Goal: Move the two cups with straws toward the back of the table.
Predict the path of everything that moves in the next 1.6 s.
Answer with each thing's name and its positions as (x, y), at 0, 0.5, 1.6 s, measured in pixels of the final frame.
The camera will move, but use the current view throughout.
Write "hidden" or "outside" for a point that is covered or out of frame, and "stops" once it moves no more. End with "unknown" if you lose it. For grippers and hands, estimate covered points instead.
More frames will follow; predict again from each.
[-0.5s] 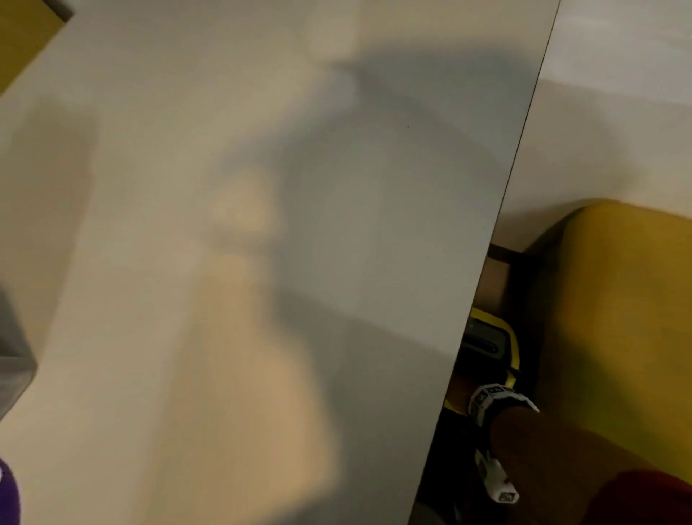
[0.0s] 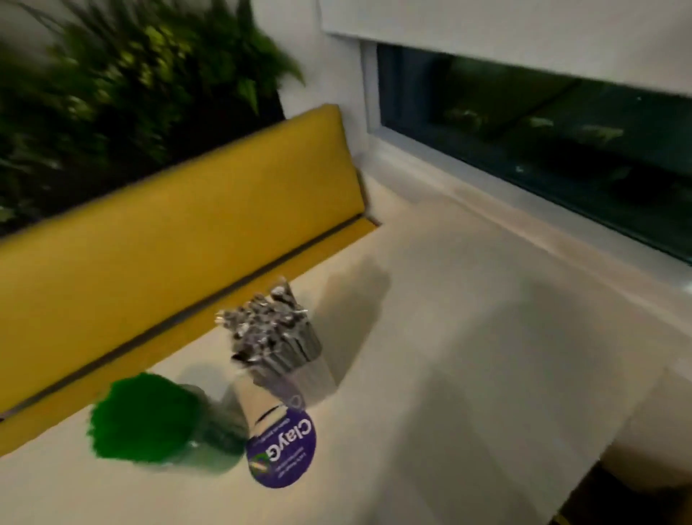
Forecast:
clear cup of green straws: (173, 428) (173, 428) (146, 341)
clear square cup of wrapped straws: (279, 346) (279, 346) (290, 280)

